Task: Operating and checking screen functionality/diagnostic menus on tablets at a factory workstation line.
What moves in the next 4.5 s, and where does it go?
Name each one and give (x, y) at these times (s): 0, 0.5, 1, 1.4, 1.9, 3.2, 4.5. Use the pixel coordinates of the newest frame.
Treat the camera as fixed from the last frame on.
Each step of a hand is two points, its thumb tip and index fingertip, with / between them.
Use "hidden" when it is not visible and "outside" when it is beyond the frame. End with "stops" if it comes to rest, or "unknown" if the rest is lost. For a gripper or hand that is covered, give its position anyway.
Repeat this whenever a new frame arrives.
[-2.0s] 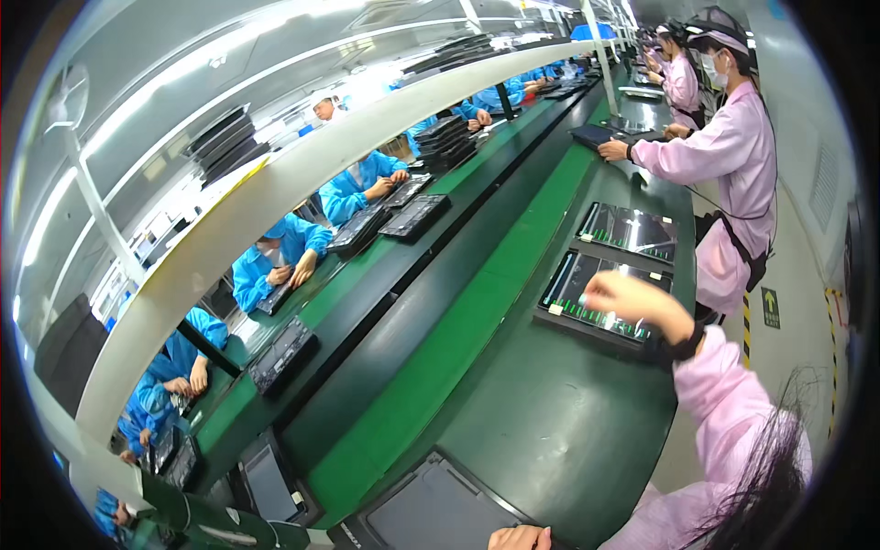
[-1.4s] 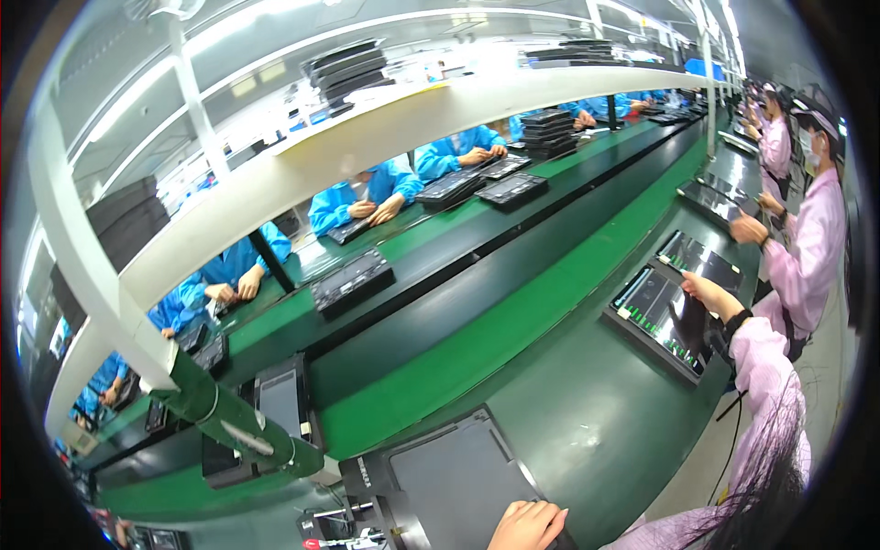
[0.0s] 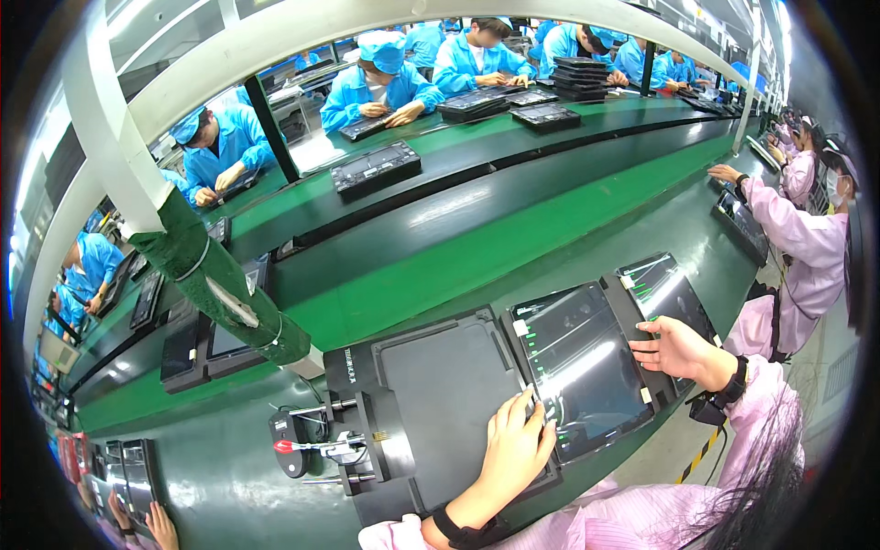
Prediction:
black tablet with white stickers: (580, 368) (587, 361) (586, 338) (544, 330) (528, 335) (521, 356) (476, 415)
dark gray foam tray: (627, 338) (598, 345) stops
right hand: (650, 324)/(639, 326) (654, 333)/(628, 338) (667, 334)/(637, 330) (634, 334)/(597, 332) (612, 328)/(576, 333) (601, 331)/(568, 337) (571, 364)/(530, 371)

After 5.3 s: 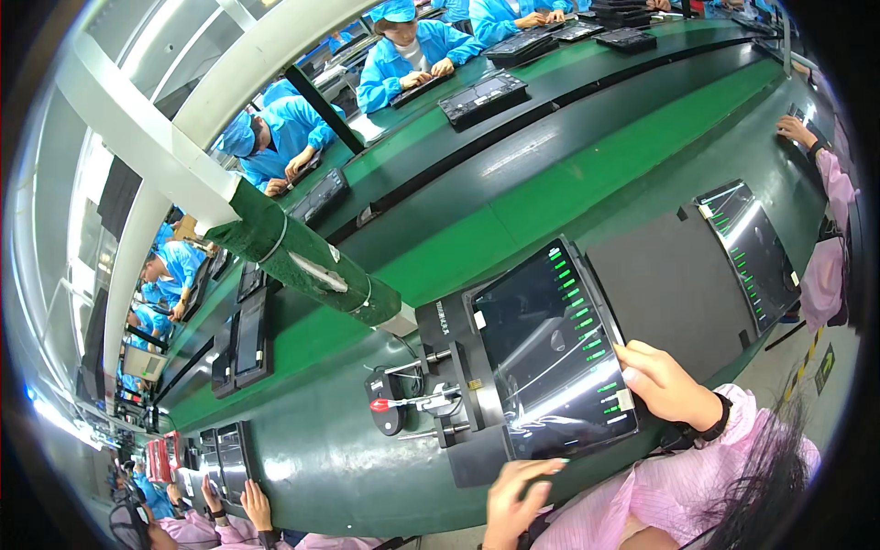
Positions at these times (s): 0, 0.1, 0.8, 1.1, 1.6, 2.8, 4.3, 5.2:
toggle clamp lever with red handle: (384, 404) (384, 404) (385, 404) hidden hidden (465, 385) (449, 395) (406, 399)
left hand: (543, 480)/(557, 471) (477, 470)/(497, 461) (359, 396)/(362, 381) (448, 391)/(435, 365) (457, 393)/(457, 368) (457, 396)/(447, 385) (404, 403)/(384, 387) (392, 396)/(400, 391)
right hand: (623, 373)/(606, 347) (615, 378)/(614, 344) (615, 382)/(618, 355) (622, 376)/(617, 352) (625, 374)/(621, 350) (534, 406)/(526, 376) (603, 313)/(606, 287) (625, 368)/(618, 295)

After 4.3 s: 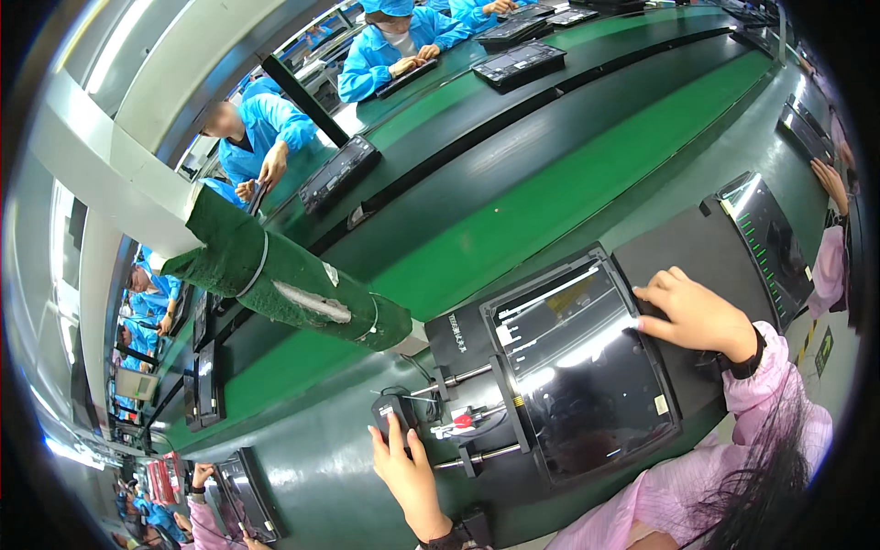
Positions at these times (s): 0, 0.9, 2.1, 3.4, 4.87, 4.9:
black tablet with white stickers: (583, 371) (586, 365) (696, 297) stops
black tablet with white stickers: (767, 247) (767, 247) (767, 247) (765, 250) (625, 334) (623, 331)
toggle clamp lever with red handle: (463, 421) (415, 429) (402, 430) (409, 436) stops
left hand: (413, 433)/(388, 416) (401, 431)/(409, 423) (393, 430)/(399, 419) (389, 439)/(382, 423) (654, 460)/(657, 448) (653, 460)/(656, 448)
right hand: (643, 323)/(642, 293) (682, 391)/(662, 304) (803, 211)/(798, 217) (807, 223)/(783, 230) (748, 334)/(674, 329) (746, 336)/(674, 332)

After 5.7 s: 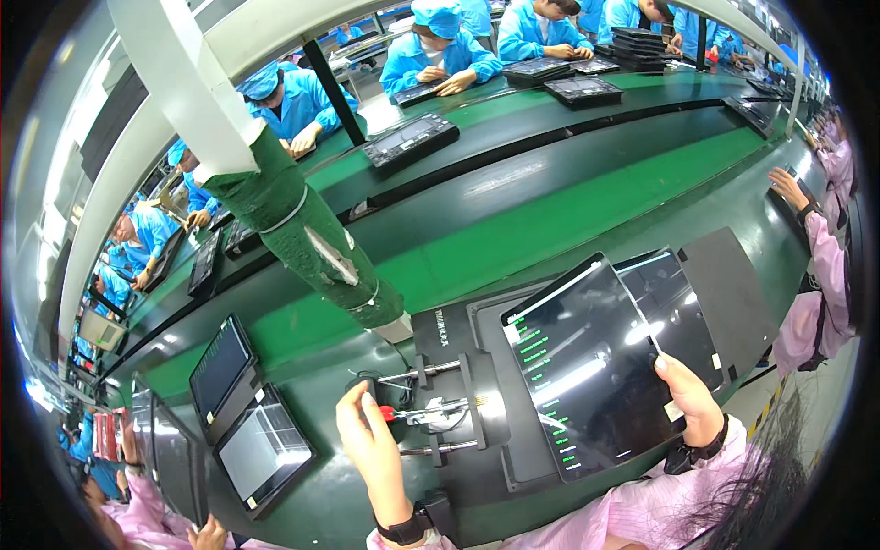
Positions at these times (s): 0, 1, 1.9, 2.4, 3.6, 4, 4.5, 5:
black tablet with white stickers: (593, 367) (558, 381) stops
toggle clamp lever with red handle: (390, 412) (391, 413) hidden hidden (406, 409) (423, 407) (444, 404) (438, 407)
left hand: (366, 398)/(366, 385) (376, 405)/(386, 405) (451, 410)/(440, 387) (451, 410)/(440, 387) (406, 414)/(397, 399) (447, 425)/(441, 396) (449, 423)/(443, 395) (425, 408)/(420, 391)
right hand: (654, 360)/(631, 353) (608, 377)/(618, 351) (609, 374)/(618, 348) (607, 374)/(617, 348) (534, 387)/(500, 365) (531, 388)/(495, 367) (517, 380)/(498, 361) (548, 381)/(526, 346)

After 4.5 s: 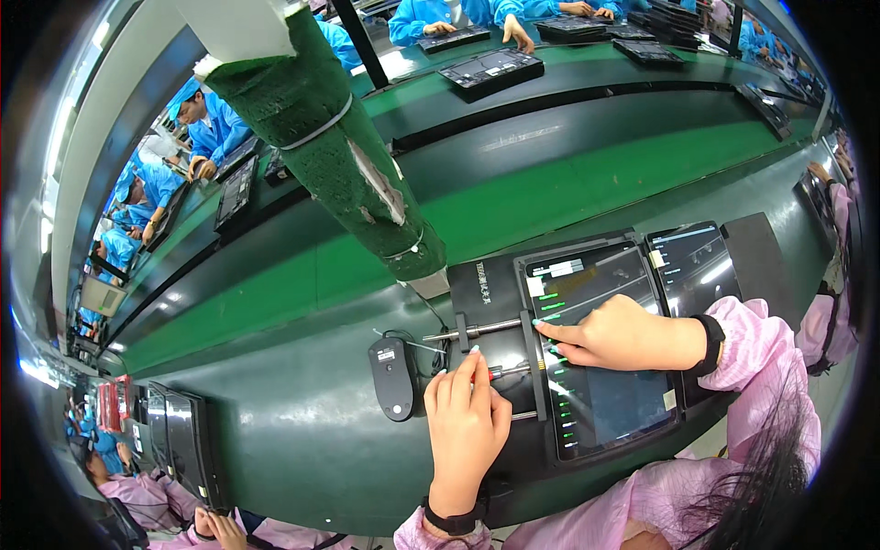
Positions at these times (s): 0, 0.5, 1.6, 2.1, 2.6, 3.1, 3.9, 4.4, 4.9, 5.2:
toggle clamp lever with red handle: (487, 374) (480, 377) (485, 375) (431, 383) (450, 382) (454, 380) (485, 376) stops
left hand: (487, 394)/(483, 362) (463, 377)/(457, 357) (491, 380)/(484, 368) (419, 386)/(415, 386) (452, 393)/(444, 385) (461, 395)/(453, 386) (483, 387)/(486, 375) (475, 378)/(478, 378) (393, 382)/(359, 365) (408, 383)/(368, 362)
right hand: (564, 348)/(544, 325) (604, 352)/(583, 311) (643, 298)/(648, 291) (673, 282)/(669, 287) (683, 289)/(677, 301) (686, 289)/(682, 305) (680, 288)/(675, 302) (571, 358)/(560, 329) (684, 262)/(684, 271) (703, 255)/(697, 275)

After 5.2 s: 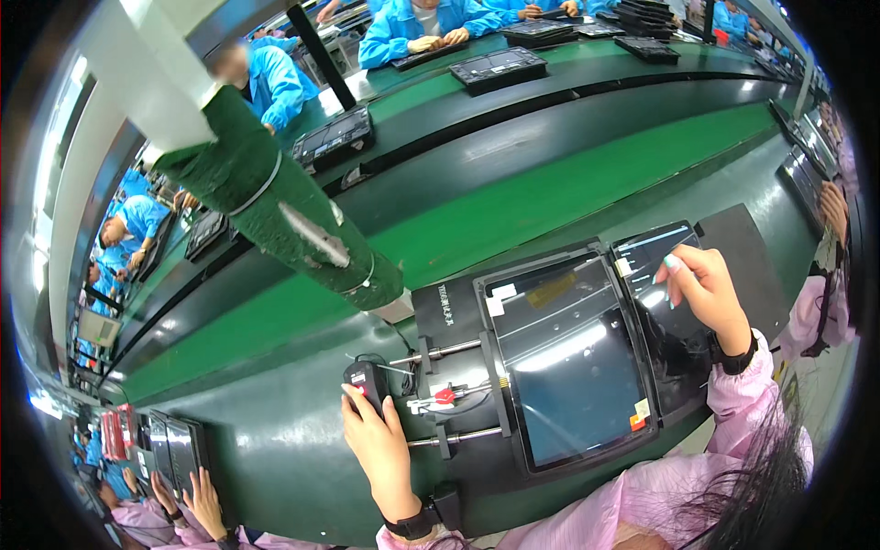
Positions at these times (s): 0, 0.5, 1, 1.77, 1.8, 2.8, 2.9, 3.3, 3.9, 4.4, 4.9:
black tablet with white stickers: (569, 362) (569, 362) (569, 362) (569, 362) (569, 362) (569, 362) (569, 362) (576, 355) (565, 353) (567, 347) (574, 333)
toggle clamp lever with red handle: (444, 396) (444, 396) (444, 396) (396, 406) stops
left hand: (385, 402)/(346, 384) (391, 402)/(352, 380) (389, 396)/(342, 379) (391, 404)/(397, 403) (381, 406)/(389, 405) (564, 428)/(546, 405) (547, 419)/(524, 398) (568, 431)/(555, 402) (562, 423)/(537, 390) (485, 378)/(468, 346) (529, 372)/(493, 334)
right hand: (668, 261)/(664, 281) (621, 356)/(622, 333) (526, 396)/(513, 362) (636, 366)/(635, 322) (636, 372)/(635, 326) (624, 400)/(614, 374) (622, 397)/(612, 367) (654, 336)/(614, 351) (637, 326)/(600, 328) (658, 334)/(617, 324) (693, 351)/(640, 323)

